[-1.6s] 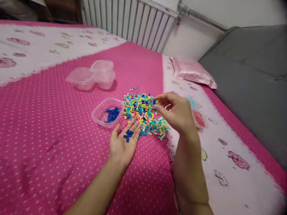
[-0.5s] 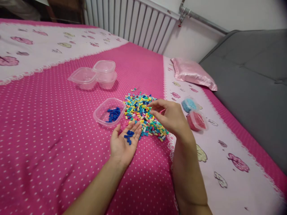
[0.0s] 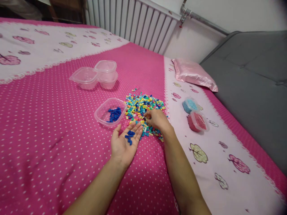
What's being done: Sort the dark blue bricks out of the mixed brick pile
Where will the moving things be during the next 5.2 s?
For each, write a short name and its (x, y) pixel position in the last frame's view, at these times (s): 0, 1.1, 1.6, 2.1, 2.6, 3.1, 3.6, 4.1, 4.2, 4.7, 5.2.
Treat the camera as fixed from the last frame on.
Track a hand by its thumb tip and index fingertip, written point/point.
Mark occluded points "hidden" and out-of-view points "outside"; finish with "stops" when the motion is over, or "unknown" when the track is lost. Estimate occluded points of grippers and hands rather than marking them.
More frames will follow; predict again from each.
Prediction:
dark blue brick: hidden hidden hidden hidden (144, 109) (137, 122) hidden hidden hidden hidden hidden
right hand: (148, 121)/(144, 116) (154, 113)/(153, 112) (153, 112)/(152, 110) (147, 112)/(146, 112) (146, 108)/(145, 108) (140, 119)/(138, 120) (135, 117)/(129, 116) (133, 118)/(129, 119) (133, 119)/(129, 119) (143, 119)/(142, 118) (152, 109)/(151, 108)

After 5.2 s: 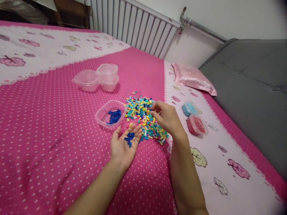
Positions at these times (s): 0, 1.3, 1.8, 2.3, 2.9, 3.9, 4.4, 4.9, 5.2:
dark blue brick: hidden hidden hidden hidden (146, 113) (145, 118) (135, 136) hidden hidden
right hand: (152, 111)/(151, 110) (151, 111)/(148, 111) (142, 119)/(143, 118) (143, 119)/(142, 118) (148, 113)/(147, 112) (148, 119)/(144, 118) (147, 118)/(142, 118) (140, 115)/(135, 111) (138, 117)/(137, 115)

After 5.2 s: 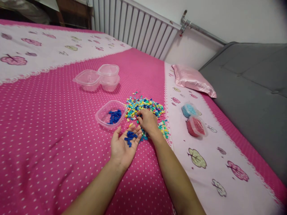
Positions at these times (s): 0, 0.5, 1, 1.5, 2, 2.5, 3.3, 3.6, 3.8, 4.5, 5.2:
dark blue brick: hidden hidden (154, 106) (157, 105) (150, 112) hidden hidden hidden hidden hidden hidden
right hand: (138, 117)/(137, 115) (142, 118)/(142, 117) (155, 108)/(155, 107) (161, 107)/(159, 105) (153, 114)/(151, 113) (153, 113)/(151, 113) (151, 119)/(148, 117) (154, 124)/(154, 126) (158, 118)/(153, 116) (157, 119)/(152, 119) (149, 119)/(149, 117)

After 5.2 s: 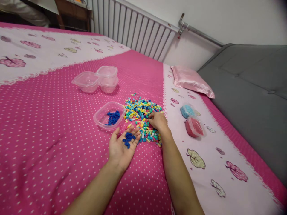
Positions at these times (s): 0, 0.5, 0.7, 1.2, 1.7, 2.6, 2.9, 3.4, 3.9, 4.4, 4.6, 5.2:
dark blue brick: hidden (148, 114) (147, 113) (141, 127) hidden hidden hidden hidden hidden hidden hidden hidden
dark blue brick: hidden hidden hidden hidden hidden hidden hidden (153, 107) (150, 110) (138, 128) hidden hidden
right hand: (148, 120)/(148, 118) (150, 114)/(149, 113) (149, 114)/(148, 112) (142, 129)/(139, 128) (145, 122)/(141, 120) (147, 118)/(145, 116) (147, 118)/(145, 118) (154, 109)/(152, 108) (154, 111)/(150, 110) (140, 130)/(136, 130) (140, 130)/(136, 129) (147, 115)/(143, 112)

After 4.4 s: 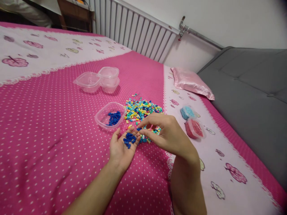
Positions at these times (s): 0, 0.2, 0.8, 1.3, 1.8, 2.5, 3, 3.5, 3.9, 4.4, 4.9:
handful of dark blue bricks: (130, 140) (130, 140) (130, 140) (130, 141) (129, 140) (130, 140) (130, 140) (129, 140) (130, 140) (129, 140) (117, 118)
dark blue brick: hidden hidden hidden hidden hidden hidden (148, 109) (148, 116) hidden hidden hidden
left hand: (122, 129)/(130, 128) (122, 130)/(131, 127) (122, 130)/(132, 127) (122, 130)/(131, 128) (122, 130)/(131, 127) (122, 130)/(132, 128) (122, 130)/(132, 128) (122, 130)/(132, 128) (122, 130)/(132, 128) (129, 130)/(135, 129) (120, 105)/(125, 111)
right hand: (142, 130)/(138, 130) (141, 130)/(137, 129) (148, 116)/(144, 112) (150, 121)/(144, 124) (148, 122)/(142, 126) (139, 117)/(138, 116) (150, 110)/(149, 108) (150, 118)/(147, 116) (146, 125)/(143, 121) (148, 120)/(144, 120) (150, 123)/(148, 122)

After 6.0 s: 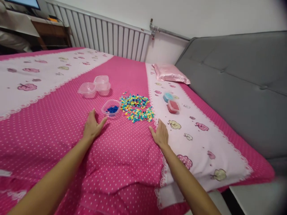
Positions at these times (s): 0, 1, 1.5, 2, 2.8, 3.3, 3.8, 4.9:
left hand: (107, 119)/(96, 109) (112, 121)/(97, 107) (112, 121)/(98, 107) (112, 121)/(98, 107) (117, 108)/(101, 100) (134, 119)/(131, 108) (134, 106)/(133, 103) (144, 110)/(142, 112)
right hand: (151, 128)/(160, 121) (151, 127)/(158, 120) (151, 126)/(158, 120) (150, 126)/(157, 120) (143, 110)/(146, 105) (134, 118)/(139, 106) (137, 103)/(135, 101) (150, 102)/(147, 100)

